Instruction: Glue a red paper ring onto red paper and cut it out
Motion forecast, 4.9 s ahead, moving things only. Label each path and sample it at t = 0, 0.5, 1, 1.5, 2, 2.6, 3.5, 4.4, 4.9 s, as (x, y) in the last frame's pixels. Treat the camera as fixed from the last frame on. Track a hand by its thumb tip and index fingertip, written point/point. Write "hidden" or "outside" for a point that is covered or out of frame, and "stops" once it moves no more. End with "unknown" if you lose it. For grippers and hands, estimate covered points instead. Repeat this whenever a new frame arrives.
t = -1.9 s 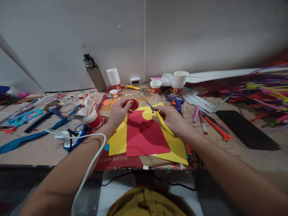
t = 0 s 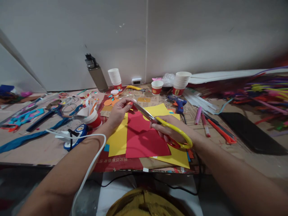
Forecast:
yellow and red handled scissors: (161, 122) (161, 122) (161, 123) (159, 123) (160, 123) (160, 123) (160, 115) (166, 108) (172, 107)
red paper disc with ring: (134, 107) (134, 107) (133, 107) (133, 107) (133, 107) (133, 106) (143, 125) (145, 117) (142, 112)
left hand: (133, 104)/(134, 102) (134, 104)/(134, 103) (133, 105)/(134, 103) (132, 105)/(134, 103) (132, 105)/(134, 103) (132, 104)/(133, 102) (148, 120)/(147, 121) (146, 115)/(141, 113) (142, 110)/(139, 107)
right hand: (149, 126)/(156, 130) (150, 126)/(156, 130) (151, 127)/(157, 130) (149, 126)/(156, 130) (150, 126)/(156, 130) (150, 126)/(156, 130) (149, 122)/(153, 116) (153, 117)/(157, 108) (158, 114)/(161, 103)

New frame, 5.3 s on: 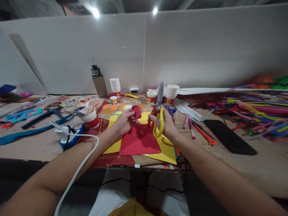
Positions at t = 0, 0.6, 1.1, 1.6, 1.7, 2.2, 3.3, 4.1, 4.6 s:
yellow and red handled scissors: (159, 110) (155, 117) (150, 122) (150, 124) (149, 124) (149, 125) (150, 125) (151, 123) (153, 121)
red paper disc with ring: (136, 112) (129, 107) (126, 107) (130, 108) (130, 108) stops
left hand: (137, 112)/(134, 110) (129, 108)/(127, 108) (127, 107)/(126, 103) (128, 110)/(133, 102) (128, 110)/(133, 102) (128, 110)/(133, 103) (130, 110)/(134, 103) (133, 108)/(132, 106) (131, 108)/(128, 110)
right hand: (149, 116)/(152, 107) (147, 117)/(147, 119) (142, 123)/(148, 129) (141, 124)/(147, 130) (141, 124)/(147, 131) (141, 125)/(147, 132) (142, 125)/(148, 132) (143, 125)/(148, 132) (150, 121)/(153, 121)

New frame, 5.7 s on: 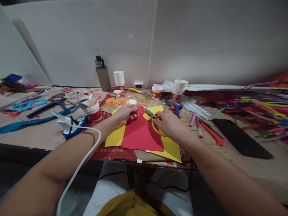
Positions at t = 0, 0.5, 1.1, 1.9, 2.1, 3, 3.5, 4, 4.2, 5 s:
red paper disc with ring: (139, 111) (139, 117) (138, 117) (138, 117) (138, 117) (138, 117) (135, 113) (135, 115) (134, 112) (141, 101)
white paper cup bottom: (132, 102) (132, 102) (132, 102) hidden hidden (143, 107) (141, 114) (142, 117) (141, 117) (137, 100)
left hand: (138, 108)/(140, 109) (139, 112)/(140, 112) (124, 96)/(126, 98) (124, 94)/(127, 96) (124, 95)/(127, 97) (135, 120)/(139, 112) (136, 122)/(137, 115) (137, 122)/(136, 119) (135, 115)/(137, 115) (137, 101)/(136, 100)
right hand: (153, 119)/(156, 118) (154, 119)/(156, 117) (154, 112)/(153, 110) unknown

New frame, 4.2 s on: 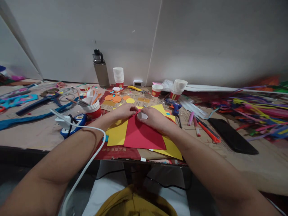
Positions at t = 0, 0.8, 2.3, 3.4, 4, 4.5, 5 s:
red paper disc with ring: (135, 110) (144, 100) (148, 102) (142, 102) (140, 103) stops
white paper cup bottom: (143, 116) (140, 99) (144, 101) (146, 104) (144, 104) (144, 105) (142, 106)
left hand: (136, 114)/(138, 114) (140, 100)/(138, 99) (144, 104)/(141, 99) (142, 103)/(143, 98) (146, 108)/(143, 102) (149, 106)/(142, 104) (146, 104)/(141, 105)
right hand: (140, 118)/(141, 115) (141, 105)/(144, 98) (150, 100)/(151, 100) (152, 101)/(151, 103) (151, 103)/(152, 106) (150, 105)/(152, 108) (148, 105)/(148, 107)

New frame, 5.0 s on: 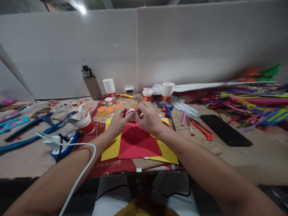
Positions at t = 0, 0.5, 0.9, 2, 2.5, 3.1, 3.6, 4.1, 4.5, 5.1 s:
red paper disc with ring: (128, 113) (121, 113) hidden hidden hidden hidden (128, 117) stops
white paper cup bottom: (131, 115) (122, 109) (125, 111) (130, 117) (128, 115) (129, 113) stops
translucent red pen: (189, 125) (189, 125) (189, 125) (189, 125) (190, 123) (135, 104) (142, 117) (140, 122) stops
left hand: (135, 112)/(131, 113) (123, 105)/(123, 105) (126, 108)/(125, 109) (133, 114)/(131, 114) (131, 111)/(129, 113) (131, 110)/(129, 112) (128, 111)/(129, 110) (127, 111)/(128, 112) stops
right hand: (137, 112)/(137, 114) (154, 95)/(154, 96) (168, 89)/(167, 89) (197, 123)/(190, 124) (189, 122)/(188, 123) (141, 104)/(140, 103) (140, 114)/(142, 115) (136, 119)/(137, 117) stops

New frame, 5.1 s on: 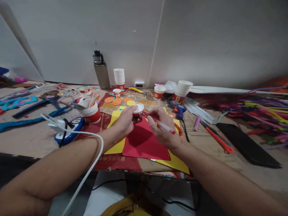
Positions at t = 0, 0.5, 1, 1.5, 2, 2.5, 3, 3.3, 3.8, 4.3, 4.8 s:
translucent red pen: (160, 123) (160, 123) (160, 123) (160, 123) (160, 126) (159, 128) (158, 128) (157, 128) (159, 127) (172, 121) (169, 122)
left hand: (139, 107)/(140, 108) (139, 107)/(141, 108) (140, 107)/(142, 108) (140, 107)/(142, 109) (140, 108)/(141, 109) (141, 108)/(142, 110) (141, 108)/(141, 110) (141, 108)/(140, 109) (141, 108)/(139, 109) (145, 110)/(141, 106) (144, 112)/(144, 108)
right hand: (147, 117)/(148, 115) (148, 117)/(148, 115) (148, 117)/(148, 116) (149, 117)/(149, 117) (147, 119)/(147, 118) (146, 120)/(146, 119) (146, 121)/(146, 120) (146, 121)/(145, 120) (148, 121)/(147, 120) (156, 112)/(156, 110) (154, 113)/(154, 112)

